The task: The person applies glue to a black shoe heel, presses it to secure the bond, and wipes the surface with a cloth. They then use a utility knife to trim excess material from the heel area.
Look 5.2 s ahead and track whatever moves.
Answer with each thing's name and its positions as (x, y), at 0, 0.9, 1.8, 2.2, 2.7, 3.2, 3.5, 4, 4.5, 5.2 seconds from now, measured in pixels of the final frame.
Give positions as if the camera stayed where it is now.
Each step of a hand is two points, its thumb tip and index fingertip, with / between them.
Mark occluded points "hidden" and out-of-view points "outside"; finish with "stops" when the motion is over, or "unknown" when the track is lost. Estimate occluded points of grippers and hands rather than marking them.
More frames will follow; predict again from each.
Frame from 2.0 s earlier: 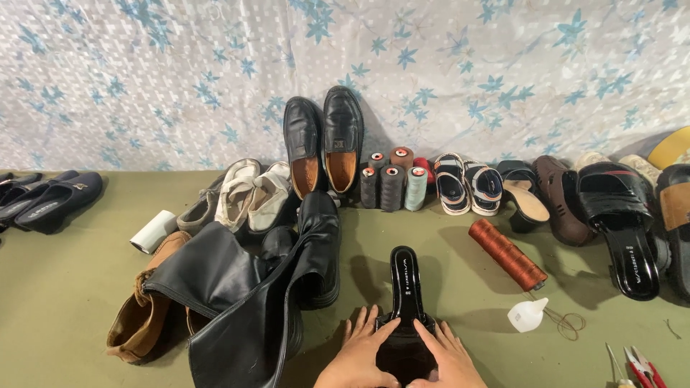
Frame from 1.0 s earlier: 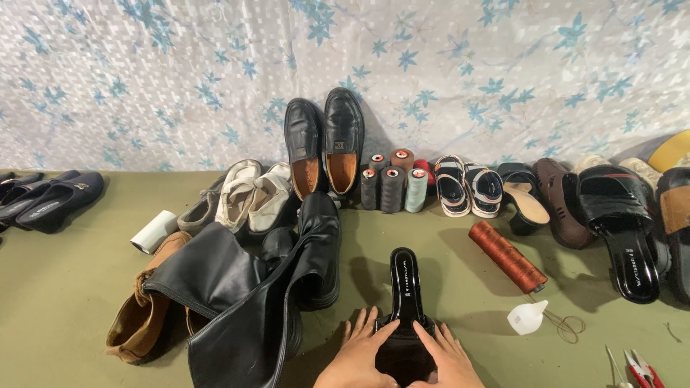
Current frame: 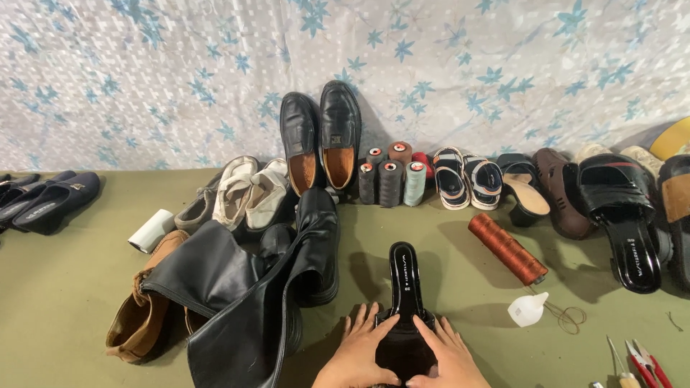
glossy black heeled slide sandal: (406, 317) (413, 305) (420, 305) (430, 301) (423, 305) (424, 307) (422, 306) (421, 307) (425, 306) (417, 313)
pink cloth: hidden (399, 378) outside outside outside outside outside outside outside hidden
left hand: (396, 382)/(397, 314) (387, 327)/(393, 304) outside outside (413, 375)/(424, 382) (421, 367)/(425, 379) (424, 375)/(425, 379) (422, 374)/(424, 386) outside/(425, 372) (419, 366)/(421, 345)
right hand: (406, 381)/(416, 316) (417, 370)/(420, 330) (439, 359)/(430, 333) (442, 347)/(445, 326) (441, 357)/(435, 334) (444, 359)/(433, 336) (441, 360)/(433, 336) (442, 360)/(432, 336) (441, 359)/(437, 334) (435, 366)/(420, 348)

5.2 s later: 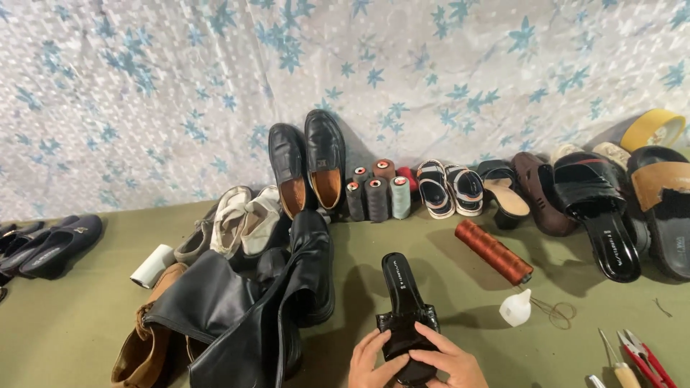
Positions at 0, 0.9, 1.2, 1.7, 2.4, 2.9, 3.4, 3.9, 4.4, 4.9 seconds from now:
left hand: (410, 372)/(410, 351) (414, 376)/(414, 362) stops

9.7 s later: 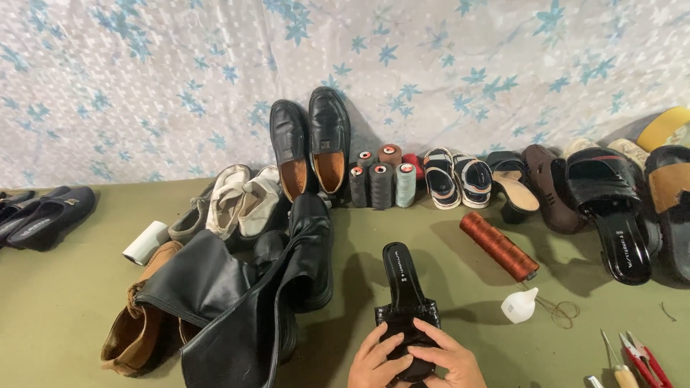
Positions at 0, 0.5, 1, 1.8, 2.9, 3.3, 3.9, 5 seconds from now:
glossy black heeled slide sandal: (406, 311) (407, 312) (407, 313) (407, 311) (391, 317) (400, 336) (393, 342) (392, 344)
left hand: (413, 374)/(413, 357) (412, 373)/(412, 356) (413, 372)/(413, 357) (411, 376)/(411, 356) (333, 327)/(336, 331) (333, 318)/(336, 318) (347, 322)/(343, 310) (349, 320)/(347, 318)
right hand: (423, 369)/(407, 348) (421, 370)/(407, 350) (422, 370)/(408, 350) (428, 370)/(406, 351) (422, 359)/(471, 311) (445, 353)/(449, 320) (445, 342)/(439, 332) (442, 340)/(437, 342)

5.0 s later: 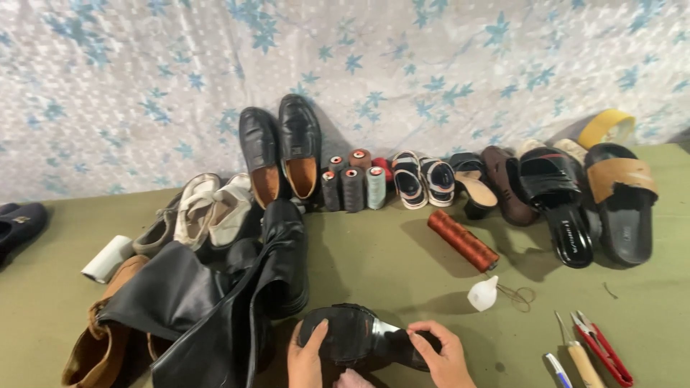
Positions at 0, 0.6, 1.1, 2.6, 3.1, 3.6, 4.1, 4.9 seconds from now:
glossy black heeled slide sandal: (367, 338) (374, 368) (386, 357) (397, 361) stops
left hand: (324, 319)/(321, 317) (350, 331)/(348, 327) (382, 357)/(386, 336) (404, 372)/(410, 354) stops
right hand: (412, 330)/(408, 333) outside (382, 365)/(381, 349) (404, 376)/(403, 359) stops

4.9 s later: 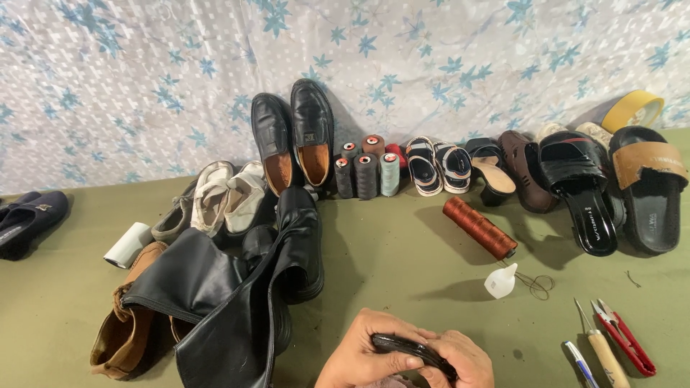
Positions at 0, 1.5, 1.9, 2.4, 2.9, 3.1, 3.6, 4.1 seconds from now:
glossy black heeled slide sandal: (414, 350) (386, 327) (377, 323) (378, 320) (385, 319) (382, 317) (383, 319) (389, 310)
blue and white pen: (582, 366) (594, 377) (567, 373) (456, 350) (448, 350) (478, 336) (540, 330) (547, 338)
left hand: (422, 361)/(429, 345) (379, 321)/(377, 314) (378, 318)/(373, 309) (383, 321)/(379, 307) (392, 321)/(391, 310) (389, 319)/(387, 305) (388, 320)/(385, 312) (371, 319)/(359, 308)
right hand: (422, 363)/(419, 347) outside/(591, 373) outside/(578, 367) (441, 343)/(433, 300) (432, 336)/(448, 295) (455, 323)/(468, 339) (514, 322)/(514, 332) (518, 328)/(534, 345)

